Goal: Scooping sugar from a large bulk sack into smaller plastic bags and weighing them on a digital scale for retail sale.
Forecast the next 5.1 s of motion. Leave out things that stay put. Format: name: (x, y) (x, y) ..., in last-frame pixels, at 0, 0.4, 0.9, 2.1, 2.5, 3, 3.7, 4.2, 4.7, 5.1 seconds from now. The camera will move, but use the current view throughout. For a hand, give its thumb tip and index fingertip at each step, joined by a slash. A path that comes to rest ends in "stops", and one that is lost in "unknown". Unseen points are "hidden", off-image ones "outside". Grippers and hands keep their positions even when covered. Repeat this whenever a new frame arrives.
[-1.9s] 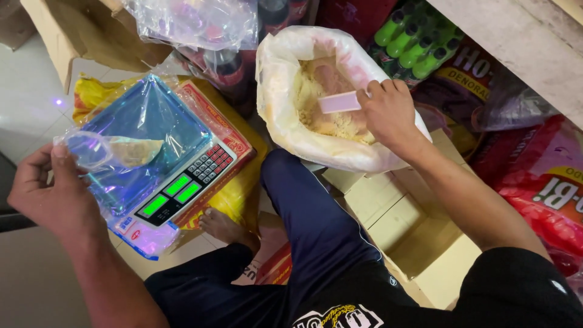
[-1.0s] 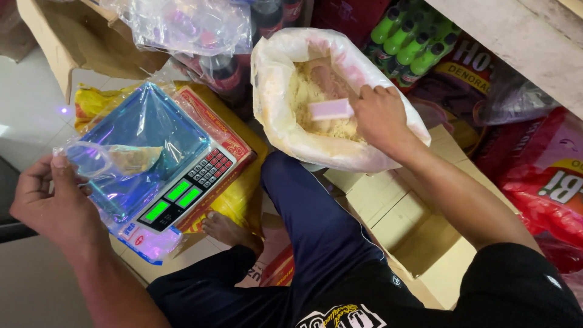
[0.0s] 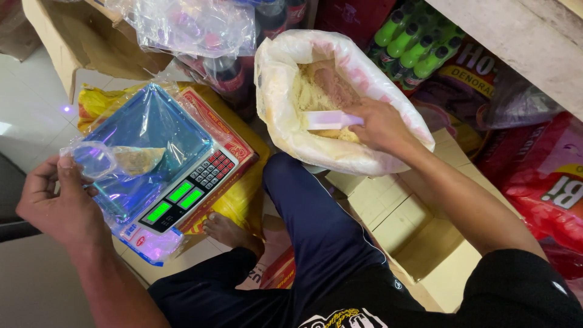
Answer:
white plastic scoop: (330, 119) (341, 111) (346, 103) (115, 145) (68, 150) (17, 169) (25, 159) (309, 55) (322, 80) (321, 105)
small clear plastic bag of sugar: (117, 159) (116, 162) (111, 158) (93, 179) (92, 178) (80, 167) (89, 170) (100, 166) (104, 169) (109, 168)
left hand: (66, 159)/(66, 160) (64, 162)/(64, 160) (66, 157)/(65, 155) (64, 161)/(66, 153) (59, 160)/(53, 153) (57, 159)/(54, 152) (63, 155)/(52, 149) (58, 161)/(50, 155) (48, 167)/(39, 165) (50, 166)/(47, 167)
right hand: (356, 126)/(344, 112) (370, 125)/(366, 105) (373, 119)/(374, 96) (151, 139)/(125, 120) (88, 129)/(38, 111) (22, 144)/(1, 130) (43, 137)/outside (350, 72)/(350, 51) (334, 92)/(344, 81) (346, 107)/(343, 101)

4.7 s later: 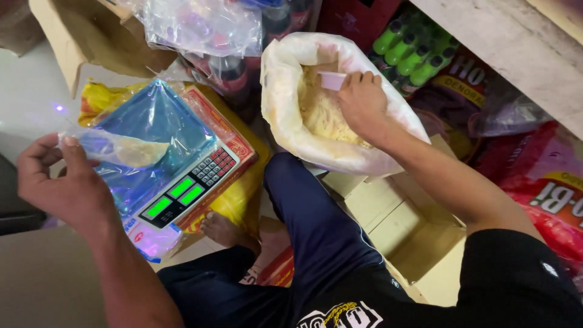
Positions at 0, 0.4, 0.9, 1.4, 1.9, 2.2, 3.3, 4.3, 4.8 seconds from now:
white plastic scoop: (334, 81) (332, 104) (332, 72) (349, 100) (342, 125) (334, 124) (333, 113) (334, 118) (356, 109)
left hand: (67, 142)/(59, 139) (68, 141)/(65, 142) (71, 145)/(68, 143) (64, 142)/(64, 144) (67, 144)/(67, 146) (69, 145)/(68, 146) stops
right hand: (345, 93)/(355, 83) (357, 107)/(354, 102) (343, 89)/(341, 76) (372, 108)/(369, 97) (368, 130)/(363, 116) (354, 132)/(352, 123) (355, 123)/(346, 104) (365, 120)/(347, 107) (384, 125)/(381, 106)

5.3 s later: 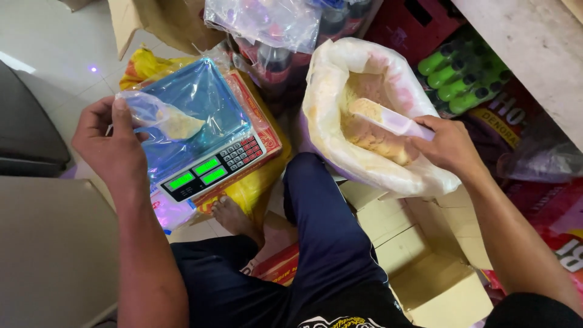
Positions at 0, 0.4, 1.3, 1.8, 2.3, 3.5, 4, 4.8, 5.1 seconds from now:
white plastic scoop: (390, 119) (385, 108) (182, 104) (137, 104) (105, 107) (174, 76) (386, 116) (358, 120) (344, 129)
small clear plastic bag of sugar: (161, 117) (156, 120) (144, 132) (141, 122) (136, 119) (143, 120) (146, 118) (149, 128) (148, 127)
left hand: (120, 102)/(123, 102) (121, 105)/(122, 100) (122, 107)/(123, 101) (121, 106)/(121, 98) (114, 104)/(115, 99) (117, 100)/(114, 94) (96, 109)/(95, 107) (90, 118)/(98, 118) (88, 118)/(96, 119)
right hand: (416, 142)/(420, 123) (410, 130)/(416, 107) (219, 111)/(205, 91) (165, 88)/(135, 73) (110, 75)/(112, 73) (221, 56)/(189, 32) (422, 121)/(419, 111) (389, 133)/(389, 134) (368, 136)/(370, 139)

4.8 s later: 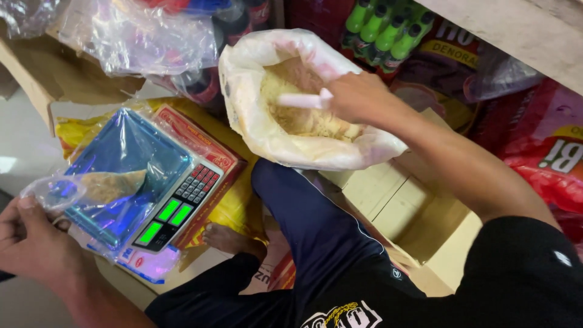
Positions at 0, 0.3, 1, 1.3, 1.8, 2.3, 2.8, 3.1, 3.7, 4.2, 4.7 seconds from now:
white plastic scoop: (304, 100) (294, 115) (304, 101) (329, 103) (306, 96) (312, 99) (318, 106) (323, 114) (315, 105) (328, 101) (302, 99)
left hand: (22, 202)/(31, 199) (18, 203)/(28, 201) (20, 200)/(28, 197) (24, 196)/(30, 193) (23, 193)/(32, 191) (25, 190)/(32, 190) (26, 191)/(31, 189) (30, 191)/(33, 188) (30, 188)/(35, 187) (34, 189)/(38, 185) (37, 187)/(40, 182)
right hand: (338, 103)/(341, 104) (320, 113)/(324, 115) (333, 108)/(335, 103) (354, 112)/(357, 100) (331, 101)/(329, 90) (335, 112)/(331, 95) (353, 113)/(341, 97) (355, 117)/(343, 101) (343, 114)/(333, 97) (358, 118)/(353, 94) (329, 108)/(312, 87)

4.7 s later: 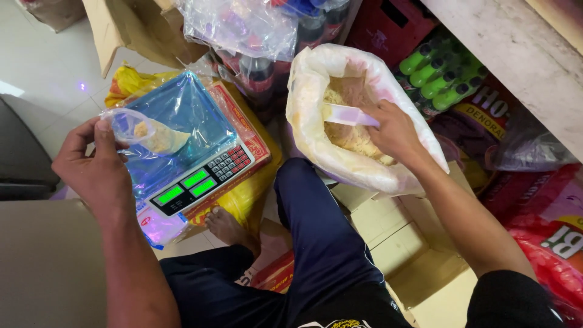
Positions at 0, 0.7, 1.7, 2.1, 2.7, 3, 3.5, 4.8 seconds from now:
white plastic scoop: (348, 115) (372, 116) (177, 113) (163, 115) (94, 116) (76, 124) (92, 127) (366, 101)
small clear plastic bag of sugar: (148, 132) (146, 131) (125, 142) (124, 139) (122, 133) (120, 135) (124, 138) (132, 127)
left hand: (104, 123)/(107, 120) (107, 122)/(108, 118) (103, 125)/(101, 117) (106, 120)/(107, 113) (98, 118)/(95, 112) (91, 117)/(90, 109) (93, 115)/(91, 110) (88, 111)/(87, 105)
right hand: (370, 129)/(360, 107) (398, 142)/(397, 118) (221, 123)/(198, 95) (204, 115)/(177, 90) (101, 89)/(93, 76) (76, 92)/(70, 81) (96, 97)/(90, 86) (392, 122)/(400, 109)

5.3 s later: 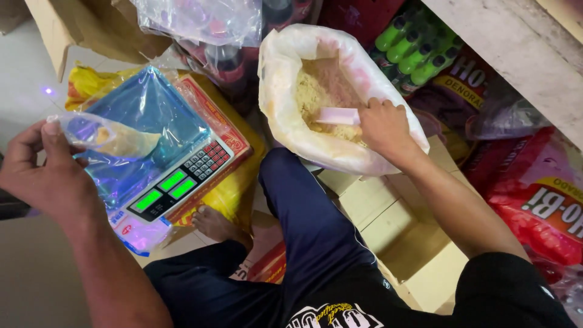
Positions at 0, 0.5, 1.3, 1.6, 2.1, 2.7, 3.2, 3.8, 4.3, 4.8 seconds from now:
white plastic scoop: (341, 116) (333, 107) (329, 98) (345, 102) (357, 109) (335, 108) (357, 103) (328, 90) (159, 110) (138, 118)
small clear plastic bag of sugar: (109, 137) (115, 140) (114, 138) (116, 137) (115, 134) (112, 134) (113, 135) (108, 133) (95, 145) (89, 150)
left hand: (51, 125)/(52, 125) (55, 128)/(58, 129) (57, 128)/(61, 126) (61, 128)/(67, 127) (60, 125)/(65, 124) (60, 126)/(66, 124) (60, 126)/(63, 123) (65, 124)/(63, 118) (62, 127)/(58, 119) (59, 126)/(59, 118)
right hand: (369, 119)/(368, 111) (358, 115)/(359, 107) (350, 110)/(350, 91) (370, 120)/(370, 99) (383, 124)/(382, 101) (360, 118)/(352, 98) (381, 124)/(384, 104) (360, 114)/(357, 90) (203, 120)/(187, 94) (178, 122)/(156, 97)

